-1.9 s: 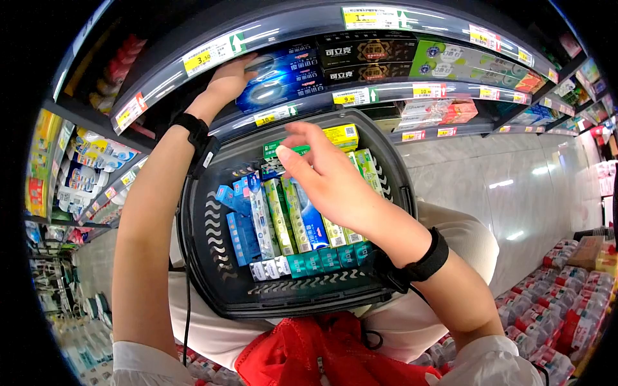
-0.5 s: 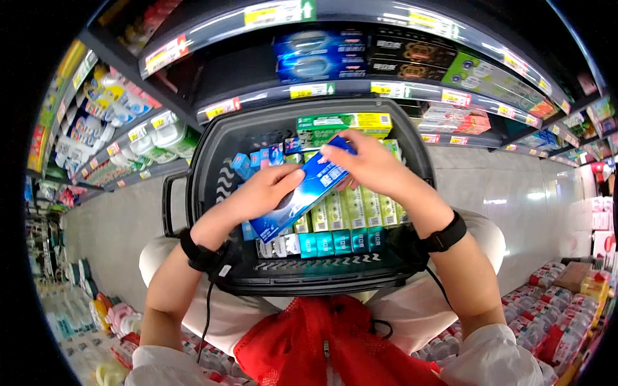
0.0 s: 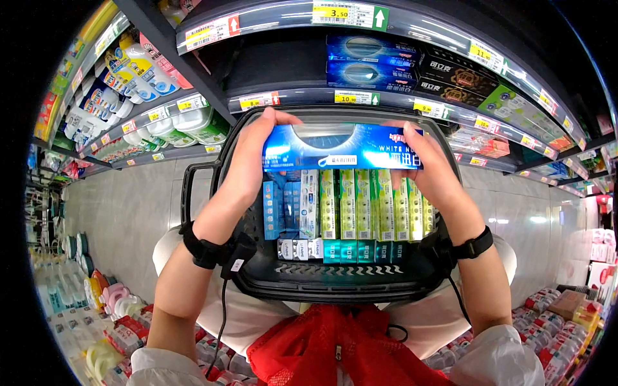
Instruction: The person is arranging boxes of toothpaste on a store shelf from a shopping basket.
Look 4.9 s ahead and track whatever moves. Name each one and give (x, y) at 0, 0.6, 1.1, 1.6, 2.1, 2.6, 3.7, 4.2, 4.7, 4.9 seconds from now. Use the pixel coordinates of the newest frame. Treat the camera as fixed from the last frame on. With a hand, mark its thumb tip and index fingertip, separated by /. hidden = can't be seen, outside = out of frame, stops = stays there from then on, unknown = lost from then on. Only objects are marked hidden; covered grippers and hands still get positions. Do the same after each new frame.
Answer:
blue White Now toothpaste box: (343, 148) (369, 186) (359, 185) (361, 185) (361, 184) (363, 185) (305, 148) (345, 135) (392, 154) (387, 187)
left hand: (270, 105)/(300, 124) (277, 130)/(322, 150) (278, 129)/(321, 149) (284, 136)/(320, 147) (288, 134)/(322, 149) (290, 136)/(323, 150) (322, 162)/(296, 111) (304, 138)/(273, 88) (328, 166)/(322, 150) (351, 205)/(351, 173)
right hand: (412, 117)/(384, 127) (434, 140)/(403, 148) (432, 135)/(400, 145) (433, 135)/(402, 146) (433, 135)/(400, 145) (434, 136)/(401, 146) (392, 139)/(371, 133) (418, 119)/(396, 120) (451, 110)/(420, 110) (383, 149)/(389, 134)

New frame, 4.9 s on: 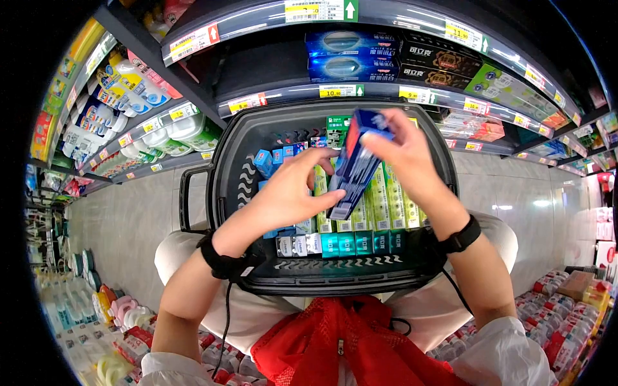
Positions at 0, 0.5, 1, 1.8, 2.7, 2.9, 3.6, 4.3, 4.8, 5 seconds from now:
blue White Now toothpaste box: (357, 164) (305, 117) (334, 128) (336, 141) (336, 124) (337, 119) (333, 72) (350, 52) stops
left hand: (338, 193)/(336, 162) (269, 113)/(281, 107) (266, 114)/(284, 112) (241, 125)/(280, 114) (281, 148)/(277, 99) (295, 153)/(278, 109) (292, 85)/(284, 62) (319, 58)/(290, 38) (314, 25)/(312, 28) (313, 24)/(314, 28)
right hand: (360, 133)/(367, 120) (363, 129)/(367, 109) (414, 101)/(395, 95) (399, 116)/(385, 102) (393, 133)/(393, 89) (401, 100)/(400, 80) (447, 89)/(452, 80) (476, 100)/(474, 89) (476, 93)/(462, 85) (464, 91)/(453, 84)

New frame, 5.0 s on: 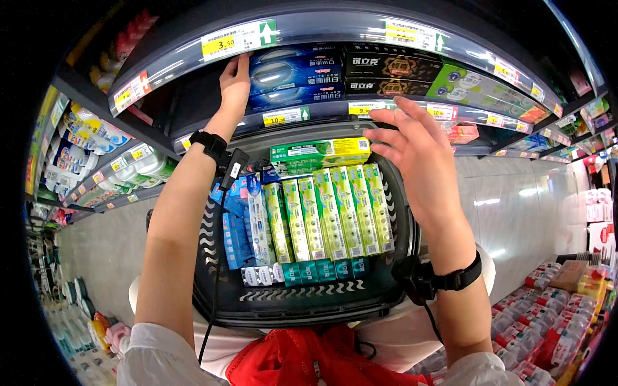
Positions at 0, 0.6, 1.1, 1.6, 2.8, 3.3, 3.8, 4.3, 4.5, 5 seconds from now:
left hand: (247, 50)/(252, 52) (321, 82)/(321, 38) (341, 76)/(333, 34) (351, 76)/(347, 34) (351, 76)/(348, 35) (338, 82)/(347, 37) (331, 83)/(346, 33) (333, 81)/(348, 34) stops
right hand: (403, 110)/(396, 98) (395, 109)/(383, 100) (440, 128)/(427, 111) (448, 137)/(431, 114) (425, 136)/(413, 114) (415, 135)/(404, 114) (404, 135)/(398, 117) (397, 135)/(393, 113) (395, 135)/(392, 113) (399, 132)/(394, 114)

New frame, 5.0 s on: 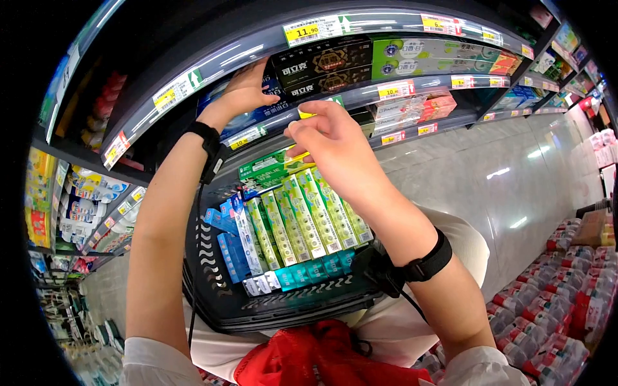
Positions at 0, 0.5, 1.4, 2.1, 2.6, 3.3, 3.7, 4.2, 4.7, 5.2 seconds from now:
black shopping basket: (288, 225) (268, 236) (260, 237) (248, 245) (222, 255) stops
green and yellow Darlie toothpaste box: (281, 160) (281, 160) (281, 160) (281, 160) (281, 160) (281, 160) (281, 160) (247, 188) (236, 234) (202, 243)
left hand: (276, 96)/(272, 50) (228, 231)/(229, 203) (181, 247)/(180, 228) (171, 252)/(171, 236) (154, 261)/(153, 247) (160, 263)/(157, 248) (165, 271)/(162, 247) (172, 273)/(171, 252) (172, 270)/(169, 246) (163, 260)/(159, 240)
right hand: (293, 125)/(302, 110) (329, 134)/(344, 125) (338, 159)/(361, 149) (320, 178)/(347, 147) (292, 202)/(299, 174) (301, 214)/(302, 184) (248, 197)/(251, 181) (247, 199)/(237, 180) (227, 223)/(217, 219) (195, 245)/(191, 225)

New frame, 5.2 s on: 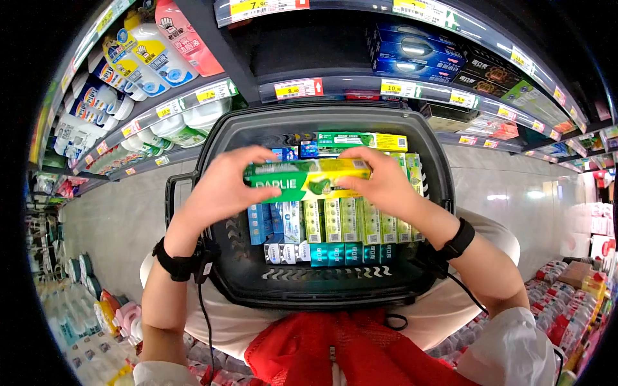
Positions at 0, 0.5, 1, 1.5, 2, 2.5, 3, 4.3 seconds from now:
green and yellow Darlie toothpaste box: (307, 179) (317, 143) (320, 138) (316, 146) (316, 144) (321, 166) (358, 137) (370, 125)
lime green Darlie tea toothpaste box: (369, 210) (369, 210) (369, 210) (369, 210) (369, 210) (369, 210) (369, 210) (350, 202)
left hand: (271, 189)/(274, 157) (251, 127)/(261, 130) (247, 122)/(261, 125) (247, 127)/(258, 126) (251, 126)/(260, 125) (250, 127)/(258, 121) (264, 138)/(260, 113) (276, 154)/(283, 135)
right hand: (340, 180)/(342, 151) (386, 111)/(374, 115) (392, 105)/(377, 103) (386, 119)/(373, 112) (387, 119)/(373, 112) (364, 172)/(356, 143) (399, 141)/(394, 127) (346, 207)/(365, 201)

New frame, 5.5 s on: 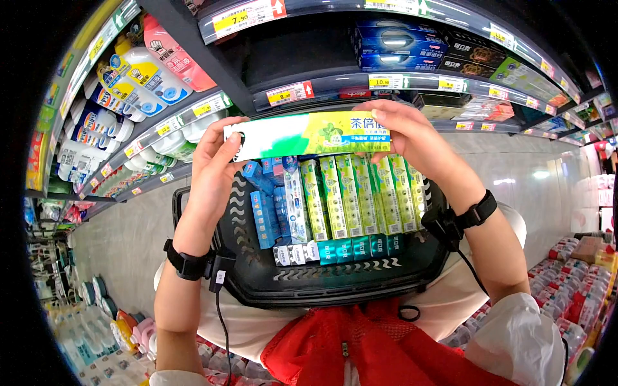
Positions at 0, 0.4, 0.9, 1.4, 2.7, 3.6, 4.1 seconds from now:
lime green Darlie tea toothpaste box: (309, 135) (310, 135) (317, 139) (319, 138) (309, 150) (321, 195) (318, 158)
left hand: (235, 131)/(242, 116) (231, 129)/(242, 116) (242, 126)/(268, 126) (245, 130)/(271, 141) (247, 135)/(271, 175) (292, 199)/(292, 208) (278, 184)/(272, 151)
right hand: (376, 109)/(356, 113) (377, 104)/(356, 109) (375, 109)/(359, 128) (385, 99)/(371, 130) (378, 113)/(357, 145) (369, 162)/(355, 191) (378, 146)/(367, 137)

